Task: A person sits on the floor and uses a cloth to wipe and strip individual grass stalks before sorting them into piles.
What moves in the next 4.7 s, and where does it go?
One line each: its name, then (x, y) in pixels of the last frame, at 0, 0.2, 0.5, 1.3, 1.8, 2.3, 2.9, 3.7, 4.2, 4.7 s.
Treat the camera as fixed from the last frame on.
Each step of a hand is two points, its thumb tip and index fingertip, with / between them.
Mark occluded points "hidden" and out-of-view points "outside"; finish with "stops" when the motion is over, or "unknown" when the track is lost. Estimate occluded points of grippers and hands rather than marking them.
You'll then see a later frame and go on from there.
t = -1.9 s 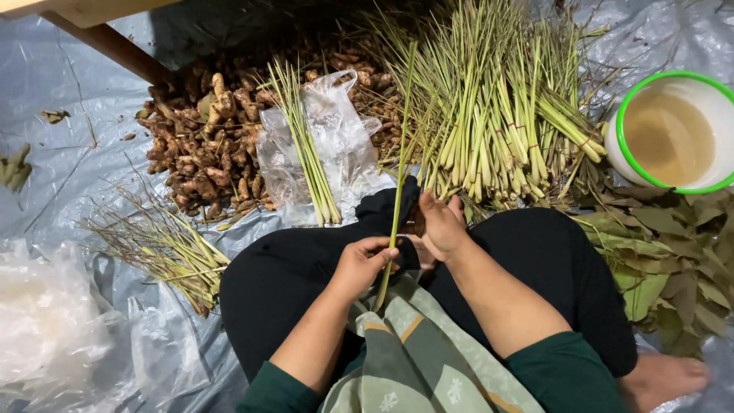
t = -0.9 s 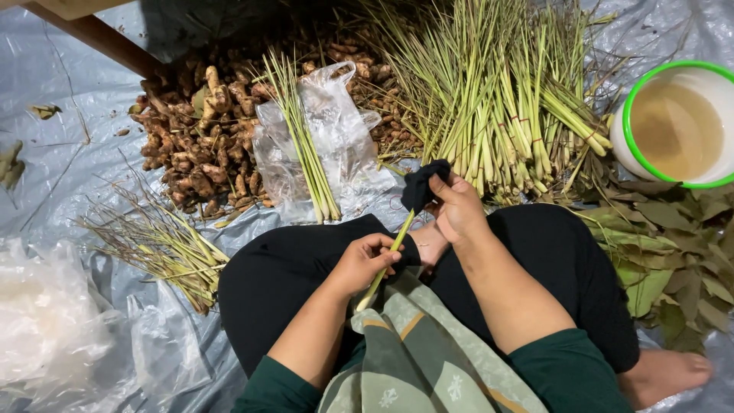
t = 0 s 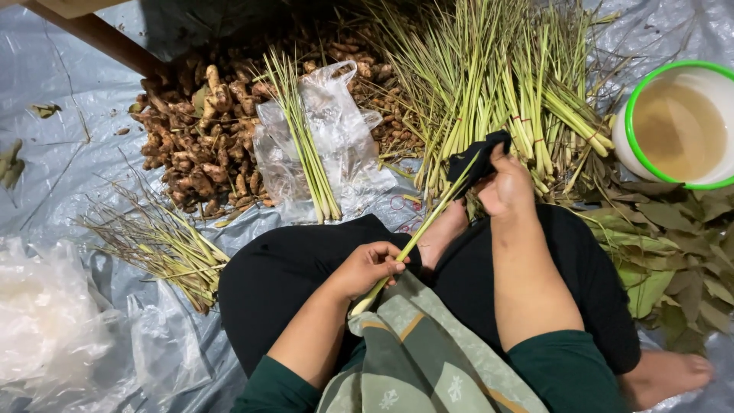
black cloth: (476, 159) (519, 146) (435, 160) (407, 163) (399, 189) (430, 169) (474, 149) (469, 240) (443, 259) (441, 244)
lemongrass stalk with trimmed tip: (456, 186) (418, 187) (394, 178) (377, 181) (408, 187) (430, 192) (452, 192) (257, 143) (296, 137) (305, 148)
left hand: (404, 267)/(404, 261) (390, 263)/(387, 256) (386, 250)/(374, 241) (381, 237)/(366, 236) (397, 244)/(385, 244) (403, 252)/(392, 250) (410, 260)/(402, 256) (300, 191)/(300, 191) (308, 177)/(301, 174) (307, 179)/(300, 175)
right hand: (499, 142)/(491, 147) (554, 133)/(543, 137) (468, 152)/(465, 163) (418, 193)/(430, 170) (407, 193)/(417, 173) (445, 167)/(461, 160) (498, 144)/(511, 148) (436, 219)/(429, 219) (422, 245)/(419, 259) (423, 220)/(420, 218)

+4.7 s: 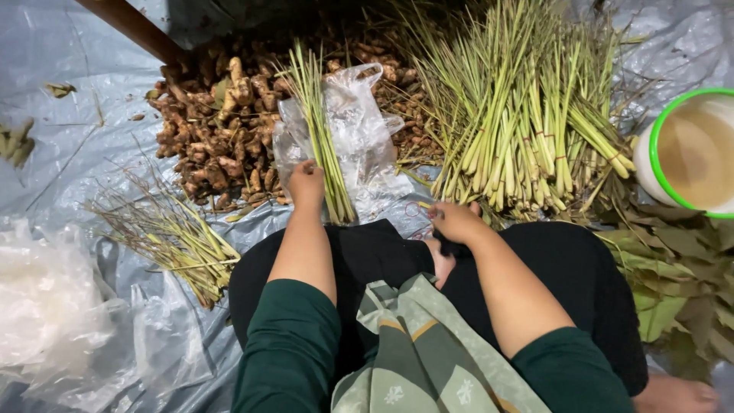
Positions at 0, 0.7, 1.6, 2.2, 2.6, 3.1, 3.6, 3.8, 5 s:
black cloth: (450, 244) (496, 211) (466, 217) (441, 223) (436, 226) (446, 218) (434, 223) (435, 223) (459, 199)
lemongrass stalk with long leaves: hidden hidden (425, 143) (400, 137) (416, 144) (402, 136) (349, 130) (331, 124) (291, 129)
short piece of lemongrass sheath: hidden hidden hidden hidden hidden (436, 202) (422, 204) (427, 198) (443, 181)
left hand: (320, 169)/(312, 165) (351, 166)/(357, 179) (406, 211)/(415, 206) (407, 218)/(403, 209) (427, 235)/(421, 224) (419, 220)/(417, 215) (395, 200)/(393, 193) (385, 195)/(384, 187) (370, 188)/(357, 165)
right hand: (434, 219)/(430, 217) (491, 175)/(507, 182) (415, 248)/(416, 237) (429, 208)/(427, 200) (424, 210)/(425, 205) (433, 205)/(435, 201) (426, 216)/(430, 209) (424, 218)/(429, 211) (442, 190)/(457, 173)

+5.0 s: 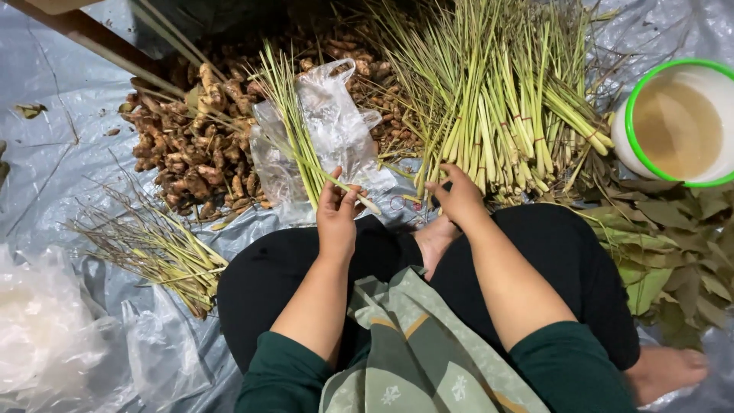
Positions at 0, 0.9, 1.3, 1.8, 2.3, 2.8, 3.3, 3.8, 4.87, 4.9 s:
black cloth: (443, 195) (386, 223) (387, 227) (384, 224) (392, 219) (393, 203) (426, 176) (390, 211) (402, 199) (405, 196)
lemongrass stalk with long leaves: (266, 139) (314, 124) (320, 121) (335, 119) (380, 116) (421, 122) (459, 130) (409, 132) (430, 153) (430, 153)
short piece of lemongrass sheath: (425, 178) (405, 177) stops
left hand: (351, 191)/(336, 169) (382, 203)/(373, 189) (379, 201)/(374, 192) (379, 199)/(375, 190) (374, 199)/(375, 192) (403, 226)/(398, 224) (420, 249)/(415, 245) (399, 229)/(395, 233) (410, 237)/(405, 230) (411, 238)/(406, 230)
right hand: (425, 187)/(438, 169) (387, 220)/(393, 214) (382, 232)/(389, 230) (387, 220)/(393, 226) (387, 215)/(386, 216) (396, 203)/(399, 208) (450, 166)/(449, 168) (394, 211)/(399, 207) (410, 194)/(414, 197) (412, 191)/(416, 195)

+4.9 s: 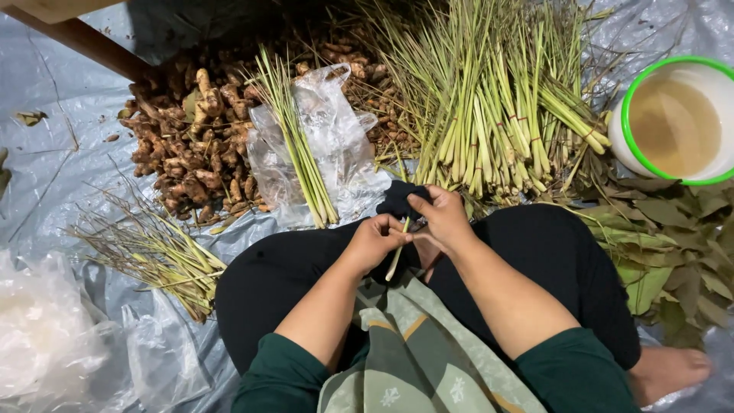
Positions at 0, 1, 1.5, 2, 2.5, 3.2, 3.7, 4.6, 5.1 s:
black cloth: (403, 198) (453, 165) (470, 159) (519, 147) (378, 215) (399, 200) (385, 221) (423, 179) (454, 163)
lemongrass stalk with long leaves: (428, 155) (462, 175) (447, 209) (355, 216) (395, 173) (423, 173) (401, 176) (437, 174) (452, 184)
left hand: (410, 240)/(405, 232) (411, 280)/(408, 268) (369, 318)/(365, 310) (340, 304)/(336, 296) (390, 253)/(380, 239) (403, 261)/(397, 254) (388, 242)/(385, 239) (402, 265)/(396, 257) (403, 273)/(398, 264)
right hand: (410, 193)/(414, 197) (471, 154)/(468, 157) (497, 150)/(487, 150) (540, 148)/(519, 148) (389, 219)/(388, 216) (407, 191)/(409, 195) (381, 221)/(387, 219) (431, 170)/(433, 173) (478, 148)/(472, 152)

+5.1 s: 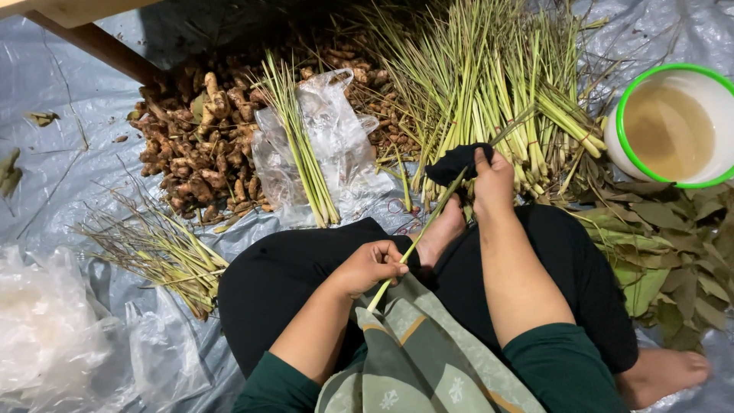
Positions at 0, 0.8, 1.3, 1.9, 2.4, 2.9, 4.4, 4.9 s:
black cloth: (458, 163) (504, 151) (427, 179) (390, 211) (413, 196) (433, 185) (507, 155) (554, 155)
lemongrass stalk with long leaves: (455, 184) (458, 210) (360, 163) (412, 181) (426, 183) (431, 182) (454, 203) (404, 182)
left hand: (406, 272)/(402, 264) (389, 287)/(388, 274) (365, 232)/(369, 227) (393, 248)/(390, 243) (396, 252)/(395, 248) (393, 258)/(391, 253) (393, 269)/(392, 262) (383, 259)/(378, 252)
right hand: (482, 148)/(476, 151) (542, 143)/(532, 148) (449, 170)/(436, 173) (390, 202)/(396, 202) (415, 186)/(424, 187) (435, 177)/(437, 174) (527, 139)/(524, 143) (579, 142)/(560, 147)

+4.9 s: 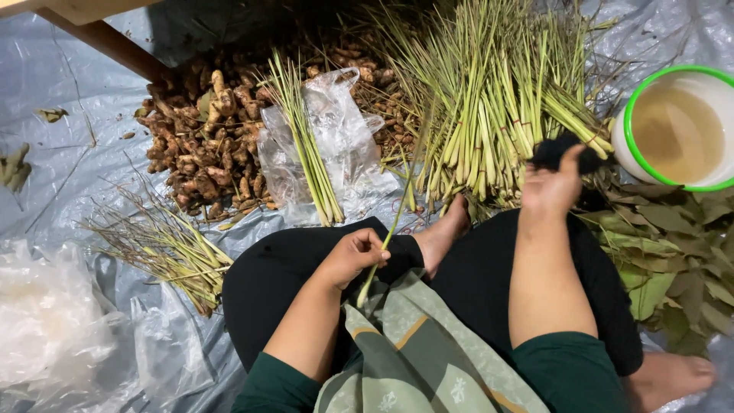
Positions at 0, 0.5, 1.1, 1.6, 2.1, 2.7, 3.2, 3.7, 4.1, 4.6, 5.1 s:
black cloth: (562, 154) (400, 199) (400, 213) (414, 198) (443, 180) (493, 158) (527, 154) (534, 145) (366, 234) (373, 258) (360, 243)
lemongrass stalk with long leaves: (409, 179) (383, 166) (413, 179) (428, 179) (445, 187) (461, 197) (466, 210) (372, 175) (327, 163) (241, 166) (307, 138)
left hand: (387, 257)/(382, 249) (385, 239)/(374, 235) (398, 252)/(388, 244) (399, 253)/(392, 244) (401, 258)/(394, 249) (402, 269)/(399, 258) (394, 276)/(393, 266) (363, 233)/(361, 229) (359, 212)/(355, 209) (300, 200)/(297, 201) (344, 207)/(343, 201)
right hand: (588, 140)/(568, 145) (428, 190)/(414, 189) (394, 213)/(407, 206) (413, 196)/(430, 182) (446, 175)/(470, 163) (506, 145)/(524, 146) (556, 139)/(559, 145) (564, 136)/(549, 137) (364, 231)/(368, 240) (371, 253)/(370, 246) (359, 246)/(359, 237)

